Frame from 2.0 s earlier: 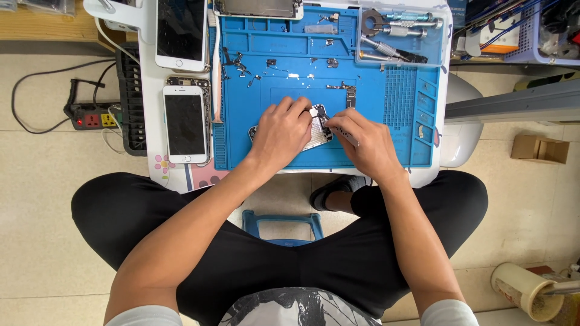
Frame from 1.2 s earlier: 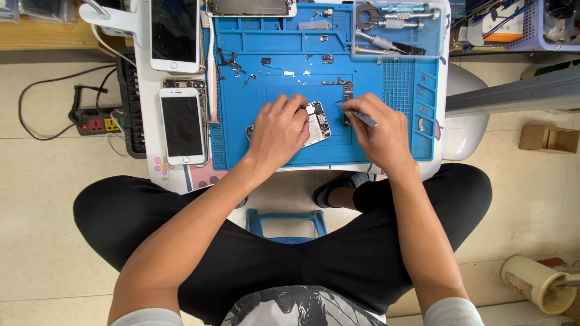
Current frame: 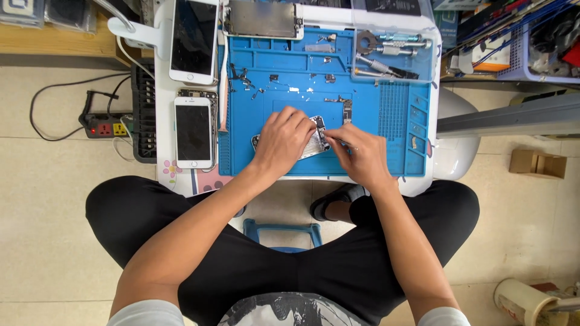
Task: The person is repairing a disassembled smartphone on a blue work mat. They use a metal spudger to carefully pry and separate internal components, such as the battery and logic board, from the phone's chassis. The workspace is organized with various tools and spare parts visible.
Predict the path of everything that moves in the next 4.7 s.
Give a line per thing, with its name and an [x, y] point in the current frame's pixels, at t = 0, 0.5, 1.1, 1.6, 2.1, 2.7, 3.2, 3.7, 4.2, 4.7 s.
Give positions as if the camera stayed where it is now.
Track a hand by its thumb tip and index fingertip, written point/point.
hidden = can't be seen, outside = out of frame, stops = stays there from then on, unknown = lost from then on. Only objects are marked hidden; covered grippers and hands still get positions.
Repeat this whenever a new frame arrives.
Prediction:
curved metal tweezers: [338, 140] [335, 142] [333, 142] [331, 144] [331, 144] [333, 137] [334, 136] [350, 131] hidden hidden
left hand: [313, 129]/[311, 129] [312, 131]/[312, 132] [304, 131]/[304, 129] [303, 130]/[304, 130] [302, 130]/[303, 133] [304, 131]/[303, 135] [306, 131]/[306, 132] [304, 131]/[305, 130] [300, 127]/[301, 130] [302, 124]/[305, 127]
right hand: [330, 133]/[322, 135] [327, 134]/[322, 136] [323, 137]/[321, 138] [321, 139]/[317, 138] [322, 138]/[321, 139] [323, 133]/[320, 135] [323, 131]/[320, 134] [345, 124]/[334, 122] [321, 133]/[316, 131] [326, 132]/[316, 131]

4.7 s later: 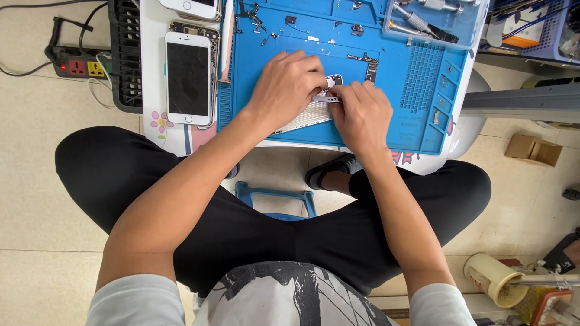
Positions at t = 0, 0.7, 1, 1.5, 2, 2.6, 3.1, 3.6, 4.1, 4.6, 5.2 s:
curved metal tweezers: hidden hidden [368, 85] [350, 92] [348, 86] [349, 90] [347, 90] [349, 96] [349, 95] [341, 90] [336, 90]
left hand: [319, 83]/[322, 87] [321, 87]/[321, 88] [313, 82]/[319, 91] [317, 82]/[313, 98] [319, 83]/[318, 95] [317, 88]/[316, 95] [317, 88]/[319, 92] [319, 84]/[318, 92] [322, 85]/[316, 93] [316, 87]/[314, 94] [318, 93]/[315, 97]
right hand: [345, 95]/[335, 93] [348, 93]/[337, 90] [363, 82]/[358, 79] [340, 90]/[341, 87] [339, 90]/[343, 87] [341, 91]/[343, 90] [341, 91]/[343, 91] [339, 94]/[342, 90] [340, 93]/[340, 88] [338, 90]/[337, 86] [336, 90]/[338, 85]

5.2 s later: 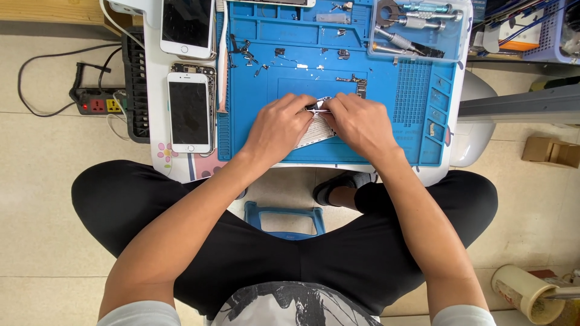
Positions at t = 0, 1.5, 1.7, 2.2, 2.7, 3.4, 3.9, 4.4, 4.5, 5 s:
opened smartphone chassis: [296, 124] [297, 124] [297, 124] [299, 125] [299, 124] [299, 123] [300, 121] [306, 115] stops
curved metal tweezers: [328, 111] [331, 116] [329, 116] [390, 113] [371, 120] [373, 121] [369, 123] hidden hidden hidden
left hand: [311, 116]/[308, 120] [307, 130]/[308, 125] [306, 131]/[308, 124] [302, 130]/[311, 118] [303, 129]/[312, 120] [306, 129]/[315, 119] [313, 124]/[322, 112] [319, 118]/[327, 108] [322, 119]/[328, 106] [319, 110]/[320, 109]
right hand: [328, 111]/[329, 107] [329, 114]/[327, 109] [329, 116]/[327, 110] [385, 106]/[363, 110] [357, 113]/[353, 111] [365, 119]/[362, 111] [361, 119]/[358, 116] [360, 123]/[356, 113] [364, 126]/[360, 111] [384, 137]/[374, 121]

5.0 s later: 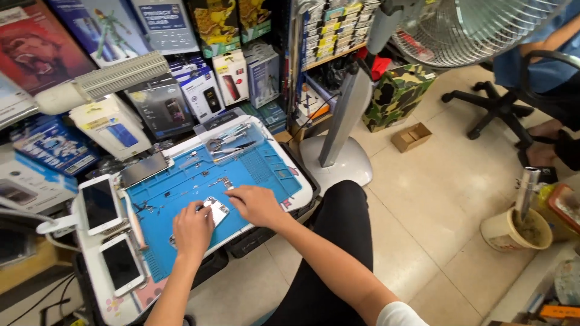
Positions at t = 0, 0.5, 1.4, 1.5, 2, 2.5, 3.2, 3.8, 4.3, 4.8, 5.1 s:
curved metal tweezers: hidden [227, 188] [226, 183] [227, 183] [231, 188] [222, 190] [209, 194] stops
right hand: [231, 197]/[226, 195] [221, 191]/[219, 189] [221, 187]/[223, 181] [221, 188]/[227, 185] [224, 190]/[224, 186] [219, 200]/[218, 202] [209, 201]/[211, 203] [207, 201]/[206, 199] stops

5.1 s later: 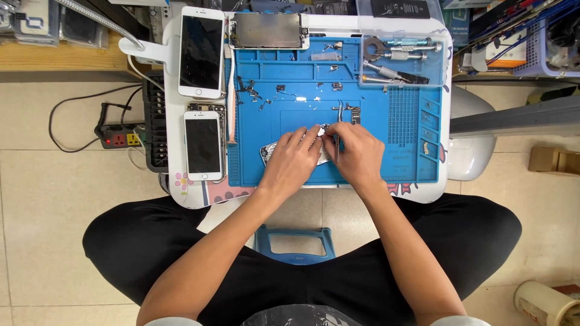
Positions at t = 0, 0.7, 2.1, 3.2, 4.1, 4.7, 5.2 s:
curved metal tweezers: [339, 130] [339, 126] [356, 138] [360, 141] [344, 141] stops
right hand: [327, 135]/[328, 134] [328, 135]/[328, 134] [355, 134]/[344, 125] [349, 138]/[348, 134] [336, 139]/[334, 137] stops

